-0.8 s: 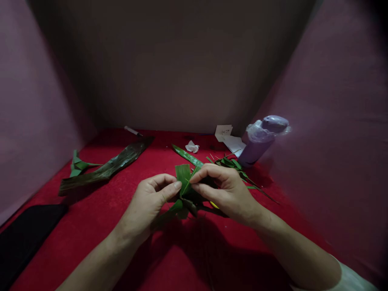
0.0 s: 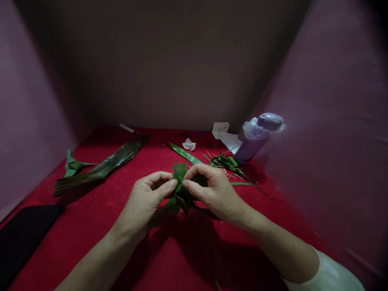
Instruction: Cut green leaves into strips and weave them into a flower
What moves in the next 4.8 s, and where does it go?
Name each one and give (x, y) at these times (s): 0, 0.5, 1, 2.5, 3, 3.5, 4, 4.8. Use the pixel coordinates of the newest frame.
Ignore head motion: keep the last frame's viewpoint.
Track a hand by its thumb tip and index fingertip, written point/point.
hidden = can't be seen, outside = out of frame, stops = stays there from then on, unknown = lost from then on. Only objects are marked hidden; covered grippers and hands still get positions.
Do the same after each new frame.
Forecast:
right hand: (187, 182)/(186, 185) (192, 185)/(184, 186) (193, 185)/(184, 185) (184, 186)/(186, 169) (182, 186)/(189, 183) (184, 186)/(189, 184) (184, 188)/(186, 184) (184, 185)/(186, 180)

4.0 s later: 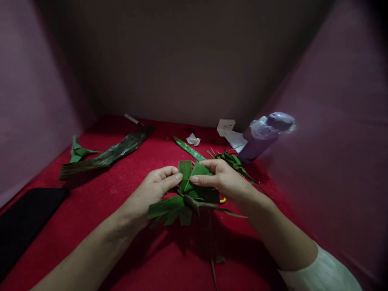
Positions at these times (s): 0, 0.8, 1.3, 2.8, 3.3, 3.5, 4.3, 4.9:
woven green leaf flower: (184, 192) (183, 190) (179, 185) (185, 188) (186, 189) (186, 189) (185, 194) (184, 194)
left hand: (187, 175)/(185, 180) (187, 173)/(182, 179) (182, 167)/(178, 174) (187, 180)/(181, 173) (184, 179)/(182, 178) (181, 177)/(181, 180) (182, 177)/(181, 182) (178, 173)/(176, 180)

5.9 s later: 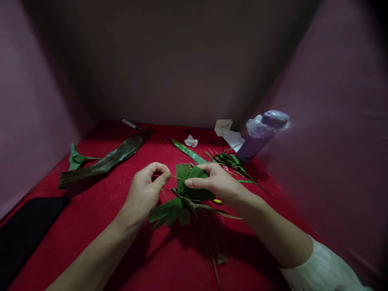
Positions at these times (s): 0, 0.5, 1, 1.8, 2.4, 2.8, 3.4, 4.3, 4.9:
woven green leaf flower: (181, 196) (189, 172) (183, 171) (179, 173) (180, 172) (181, 172) (184, 170) (183, 171) (190, 162)
left hand: (173, 171)/(169, 176) (158, 157)/(181, 164) (176, 167)/(175, 167) (176, 172)/(172, 168) (173, 171)/(169, 166) (176, 173)/(172, 169) (168, 164)/(172, 165) (177, 168)/(178, 170) (177, 169)/(190, 172)
right hand: (184, 183)/(187, 181) (197, 161)/(197, 162) (196, 162)/(195, 161) (192, 168)/(192, 166) (190, 175)/(190, 168) (192, 171)/(190, 168) (193, 168)/(194, 166) (191, 170)/(192, 165) (199, 161)/(200, 157)

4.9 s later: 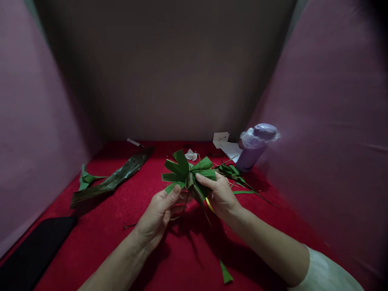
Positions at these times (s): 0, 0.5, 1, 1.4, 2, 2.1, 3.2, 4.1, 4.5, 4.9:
woven green leaf flower: (190, 177) (183, 185) (183, 193) (186, 197) (183, 203) (183, 203) (185, 205) (183, 214) stops
left hand: (178, 184)/(190, 186) (183, 189)/(181, 183) (181, 189)/(181, 190) (184, 193)/(185, 186) (182, 194)/(180, 190) (181, 192)/(181, 190) (181, 192)/(180, 193) (184, 197)/(182, 202) (184, 198)/(180, 203) (182, 195)/(181, 199)
right hand: (198, 175)/(199, 171) (196, 177)/(202, 168) (191, 184)/(195, 183) (193, 183)/(198, 189) (192, 184)/(197, 191) (191, 184)/(197, 192) (192, 183)/(198, 193) (191, 185)/(196, 193) (192, 183)/(197, 190) (189, 184)/(191, 189)

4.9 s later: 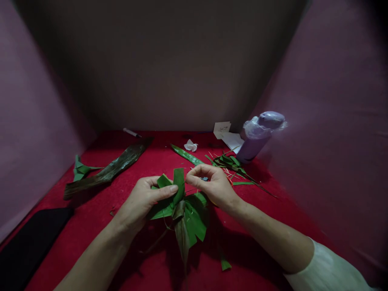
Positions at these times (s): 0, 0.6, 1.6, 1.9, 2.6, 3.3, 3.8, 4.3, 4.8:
woven green leaf flower: (179, 205) (178, 200) (176, 184) (179, 181) (177, 176) (182, 165) (181, 167) (183, 169) (183, 170)
left hand: (179, 187)/(179, 191) (176, 183)/(175, 185) (169, 172)/(167, 174) (172, 177)/(169, 170) (165, 170)/(162, 169) (182, 185)/(181, 189) (182, 185)/(180, 187) (184, 186)/(183, 188) (183, 190)/(179, 193)
right hand: (188, 175)/(190, 181) (198, 160)/(192, 171) (185, 186)/(185, 176) (186, 181)/(188, 174) (188, 178)/(187, 176) (192, 173)/(192, 169) (189, 176)/(191, 172) (196, 165)/(195, 170) (196, 165)/(197, 171)

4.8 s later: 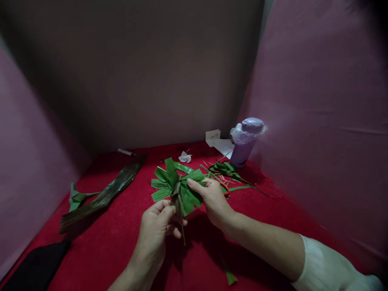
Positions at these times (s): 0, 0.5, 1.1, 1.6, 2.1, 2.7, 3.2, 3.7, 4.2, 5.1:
woven green leaf flower: (178, 185) (178, 184) (178, 182) (178, 183) (176, 187) (171, 200) (175, 187) (174, 206) (174, 219) (174, 222)
left hand: (179, 205)/(176, 209) (178, 204)/(177, 210) (179, 201)/(179, 208) (180, 201)/(180, 211) (158, 189)/(145, 181) (147, 197)/(141, 189) (153, 188)/(156, 186) (166, 195)/(167, 197) (172, 200)/(174, 203) (174, 200)/(173, 206)
right hand: (188, 180)/(191, 185) (189, 179)/(191, 183) (184, 190)/(191, 178) (185, 190)/(191, 178) (184, 193)/(187, 180) (179, 201)/(181, 193) (184, 192)/(188, 181) (178, 186)/(184, 188) (174, 197)/(181, 204) (178, 189)/(183, 196)

